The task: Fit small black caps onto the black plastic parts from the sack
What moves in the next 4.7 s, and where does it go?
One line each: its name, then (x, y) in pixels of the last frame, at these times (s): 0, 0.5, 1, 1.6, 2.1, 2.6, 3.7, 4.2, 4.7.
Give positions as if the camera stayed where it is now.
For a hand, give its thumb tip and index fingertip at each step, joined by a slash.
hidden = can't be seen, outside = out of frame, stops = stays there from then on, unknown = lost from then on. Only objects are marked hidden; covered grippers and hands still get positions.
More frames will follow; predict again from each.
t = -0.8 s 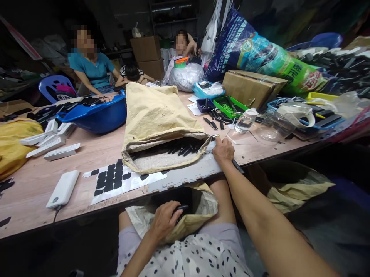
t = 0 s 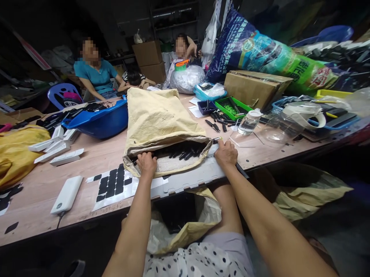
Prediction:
small hammer: (220, 144) (220, 145) (222, 144) (231, 142) (175, 180) (180, 176) (220, 146) stops
black plastic part: hidden (171, 180) (168, 179) (170, 178) (168, 179) (170, 178) (181, 211) hidden hidden
left hand: (154, 157)/(153, 156) (171, 181)/(172, 178) (170, 181)/(169, 177) (171, 180)/(171, 176) (172, 180)/(173, 177) (172, 180)/(173, 176) (183, 213)/(186, 208) (184, 148)/(182, 150) (236, 140)/(218, 128)
right hand: (221, 147)/(219, 143) (220, 146)/(219, 141) (222, 146)/(221, 142) (227, 147)/(225, 140) (179, 185)/(172, 175) (185, 180)/(179, 171) (221, 151)/(219, 144) stops

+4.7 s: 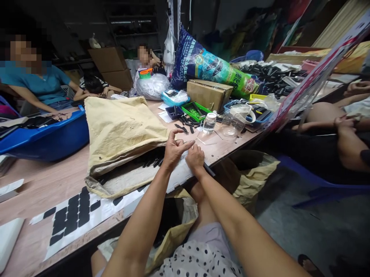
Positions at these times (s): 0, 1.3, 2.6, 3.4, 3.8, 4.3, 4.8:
small hammer: (191, 148) (190, 147) (192, 146) (152, 190) (155, 186) (195, 147) (191, 147)
black plastic part: hidden hidden (150, 186) (152, 184) (149, 186) (153, 185) (163, 208)
left hand: (197, 141)/(183, 132) (196, 174)/(192, 160) (149, 190)/(148, 185) (151, 188)/(151, 186) (152, 188)/(152, 183) (153, 189)/(152, 184) (161, 210)/(161, 206)
right hand: (189, 151)/(188, 145) (189, 151)/(187, 146) (194, 150)/(192, 143) (157, 192)/(149, 186) (161, 190)/(153, 182) (196, 152)/(193, 145) (191, 152)/(189, 147)

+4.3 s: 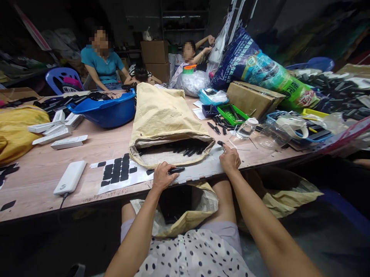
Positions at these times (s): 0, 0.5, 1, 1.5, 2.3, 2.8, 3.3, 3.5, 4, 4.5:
small hammer: (224, 148) (219, 147) (218, 148) (217, 148) (218, 147) (219, 147) (224, 154) (195, 171) (180, 174) (199, 163)
black plastic part: (176, 170) (183, 191) hidden hidden hidden hidden hidden hidden hidden hidden
left hand: (175, 174)/(176, 169) (181, 192)/(181, 190) (185, 178)/(186, 174) (168, 137)/(165, 137) (181, 154)/(181, 154) (172, 174)/(173, 171) (175, 174)/(175, 170) stops
right hand: (224, 153)/(221, 146) (218, 152)/(217, 147) (217, 152)/(217, 147) (217, 152)/(216, 146) (217, 153)/(216, 147) (218, 153)/(218, 147) (220, 157)/(220, 150) (197, 174)/(192, 166) (185, 177)/(179, 169) (201, 166)/(197, 158)

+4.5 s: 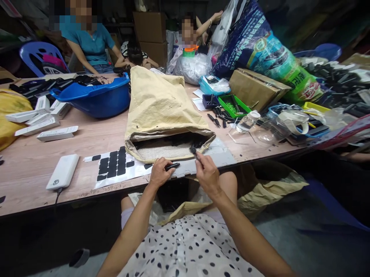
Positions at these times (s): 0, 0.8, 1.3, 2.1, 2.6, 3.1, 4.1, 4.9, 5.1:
small hammer: (197, 156) (218, 140) (218, 141) (216, 142) (216, 141) (218, 141) (219, 142) (228, 141) (208, 149)
black plastic part: hidden hidden hidden hidden (186, 148) (175, 164) stops
left hand: (172, 169)/(172, 165) (171, 166)/(170, 164) (176, 175)/(174, 173) (192, 161)/(193, 157) (185, 151)/(184, 149) (172, 167)/(174, 164) stops
right hand: (199, 160)/(194, 152) (217, 146)/(217, 140) (216, 145)/(217, 140) (215, 146)/(216, 140) (214, 147)/(215, 140) (217, 146)/(217, 141) (216, 146)/(217, 142) (226, 145)/(225, 139) (208, 154)/(207, 147)

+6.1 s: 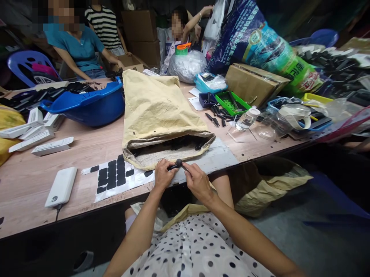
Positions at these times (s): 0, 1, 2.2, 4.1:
small hammer: (183, 167) (217, 141) (215, 140) (214, 140)
left hand: (174, 168)/(175, 165) (175, 167)/(174, 166) (145, 142)/(143, 139) unknown
right hand: (187, 170)/(181, 162) (216, 145)/(215, 140) (215, 144)/(214, 140) (214, 143)/(213, 140)

